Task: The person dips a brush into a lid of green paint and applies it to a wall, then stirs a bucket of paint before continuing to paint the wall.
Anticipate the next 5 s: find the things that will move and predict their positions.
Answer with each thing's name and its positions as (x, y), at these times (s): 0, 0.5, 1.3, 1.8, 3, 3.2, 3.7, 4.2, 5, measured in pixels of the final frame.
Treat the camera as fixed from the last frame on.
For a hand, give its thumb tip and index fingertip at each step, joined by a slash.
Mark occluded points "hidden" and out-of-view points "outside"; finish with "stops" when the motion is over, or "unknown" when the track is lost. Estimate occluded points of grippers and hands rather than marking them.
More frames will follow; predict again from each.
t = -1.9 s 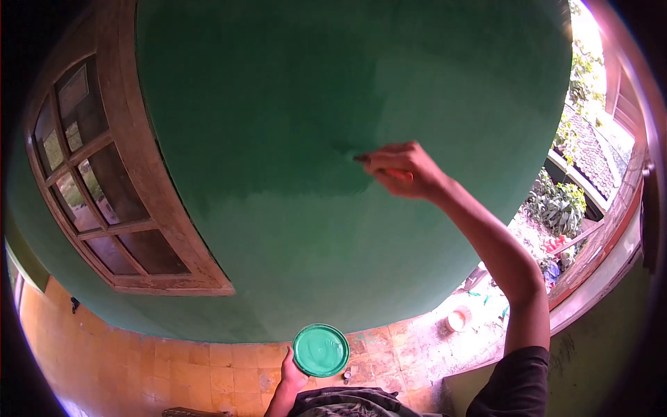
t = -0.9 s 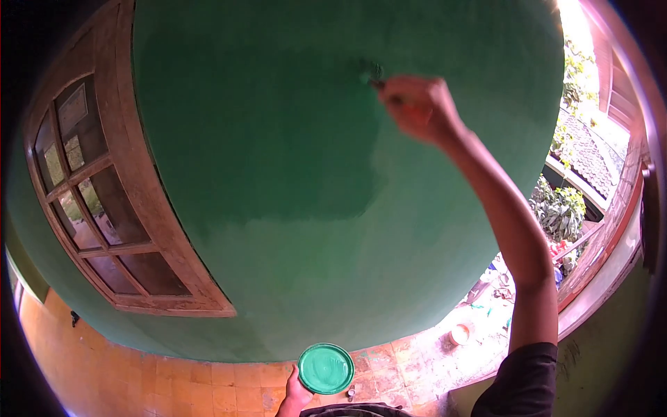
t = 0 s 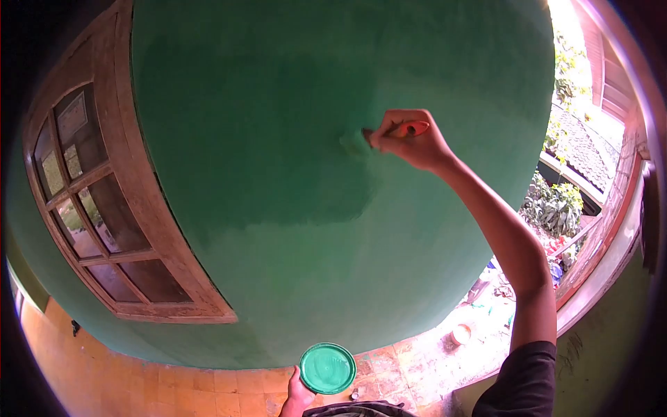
round green paint lid: (327, 369) (327, 371) (327, 368) (335, 371) (340, 369) (341, 371) (357, 371) (370, 374) (359, 374)
paintbrush with orange handle: (379, 136) (364, 174) (369, 172) (364, 137) (391, 163) (427, 80) (399, 141) (382, 224) (397, 306)
left hand: (295, 364)/(313, 359) (294, 367)/(312, 362) (294, 363)/(313, 358) (302, 365)/(321, 360) (307, 367)/(325, 361) (311, 369)/(328, 363) (325, 371)/(342, 364) (338, 375)/(354, 366) (328, 369)/(345, 363)
right hand: (382, 136)/(385, 135) (375, 174)/(367, 173) (381, 173)/(376, 173) (373, 136)/(369, 135) (391, 165)/(390, 162) (416, 92)/(413, 87) (395, 142)/(390, 137) (383, 217)/(380, 217) (398, 303)/(398, 304)

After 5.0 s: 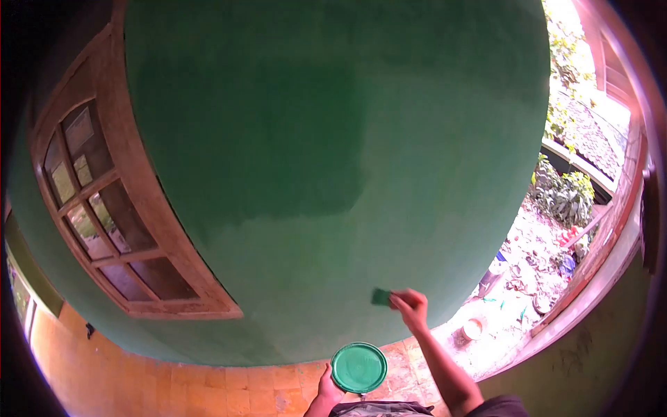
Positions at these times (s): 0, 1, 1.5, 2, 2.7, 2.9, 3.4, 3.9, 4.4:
round green paint lid: (359, 368) outside outside hidden hidden hidden hidden outside outside
paintbrush with orange handle: (394, 299) outside outside hidden outside outside outside outside outside
left hand: (328, 362)/(344, 357) (375, 402)/(388, 415) outside outside unknown
right hand: (394, 296)/(395, 297) outside outside unknown

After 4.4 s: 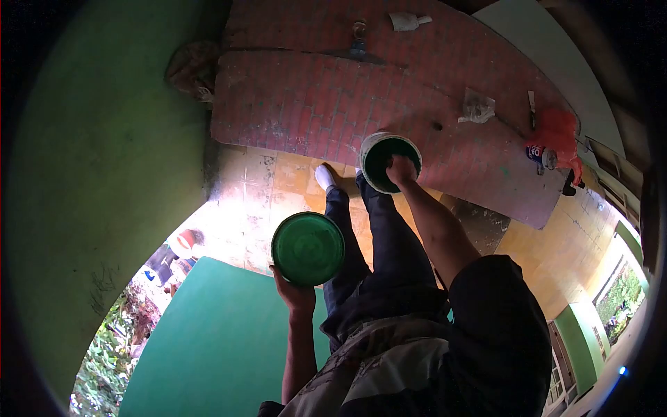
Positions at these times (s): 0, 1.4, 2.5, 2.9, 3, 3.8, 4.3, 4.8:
round green paint lid: (307, 249) (365, 181) (371, 183) (376, 187) (379, 191) (373, 184) (369, 180) (373, 177)
paintbrush with orange handle: (392, 164) (440, 237) (387, 230) (388, 232) (391, 235) (387, 245) (418, 232) (392, 223)
left hand: (296, 264)/(285, 254) (332, 157)/(351, 158) (313, 166)/(344, 156) (318, 168)/(347, 158) (320, 170)/(349, 161) unknown
right hand: (387, 164)/(389, 160) (462, 250)/(451, 252) (395, 254)/(398, 225) (397, 255)/(402, 236) (399, 254)/(406, 239) (396, 263)/(409, 252) (422, 249)/(423, 237) (399, 233)/(404, 236)

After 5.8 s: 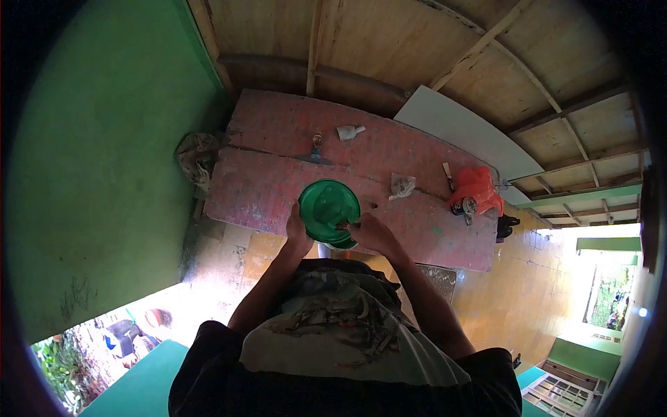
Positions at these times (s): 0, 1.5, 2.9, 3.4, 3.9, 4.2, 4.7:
round green paint lid: (329, 211) (314, 192) (310, 183) (312, 184) (313, 183) (312, 184) (307, 185)
paintbrush with orange handle: (343, 224) (340, 227) (330, 214) (329, 220) (333, 225) (337, 227) (357, 217)
left hand: (294, 202)/(311, 197) (276, 193)/(290, 185) (276, 190)/(292, 180) (281, 191)/(298, 181) (282, 191)/(299, 181) (280, 190)/(298, 181) (276, 193)/(293, 181)
right hand: (347, 224)/(355, 231) (347, 248)/(340, 221) (337, 217)/(333, 220) (334, 221)/(332, 231) (341, 228)/(342, 238) (349, 230)/(340, 237) (367, 224)/(368, 229)

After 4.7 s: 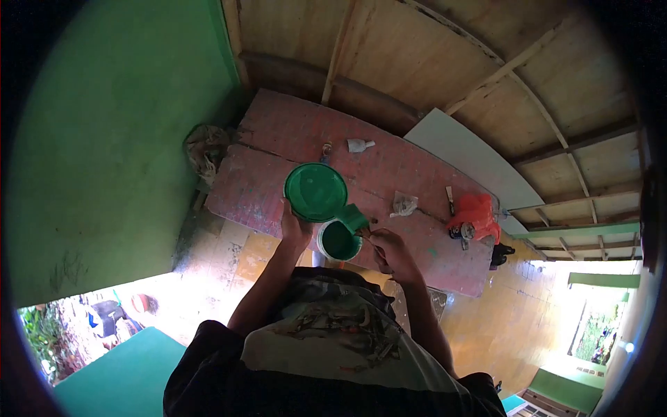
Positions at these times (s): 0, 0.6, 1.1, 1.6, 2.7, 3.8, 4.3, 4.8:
round green paint lid: (316, 192) (274, 222) (230, 274) (198, 351) outside outside stops
paintbrush with orange handle: (362, 229) (318, 217) (261, 270) (211, 338) outside hidden hidden hidden
left hand: (284, 196)/(302, 186) (238, 239)/(251, 227) (205, 300)/(211, 287) (194, 375)/(190, 362) outside outside outside outside
right hand: (371, 238)/(371, 242) (336, 223)/(321, 213) (285, 267)/(264, 270) (220, 338)/(218, 333) outside unknown

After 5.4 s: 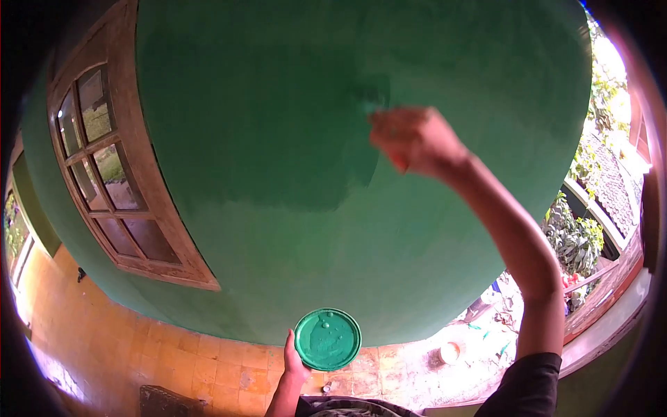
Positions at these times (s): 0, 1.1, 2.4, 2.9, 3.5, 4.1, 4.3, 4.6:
paintbrush with orange handle: (381, 125) (390, 137) (380, 160) (358, 199) (374, 118) (372, 24) (353, 80) (362, 55)
right hand: (388, 153)/(385, 149) (398, 145)/(393, 147) (385, 183)/(382, 182) (373, 209)/(367, 208) (388, 126)/(376, 125) (385, 34)/(379, 31) (370, 87)/(366, 85) (376, 58)/(373, 57)

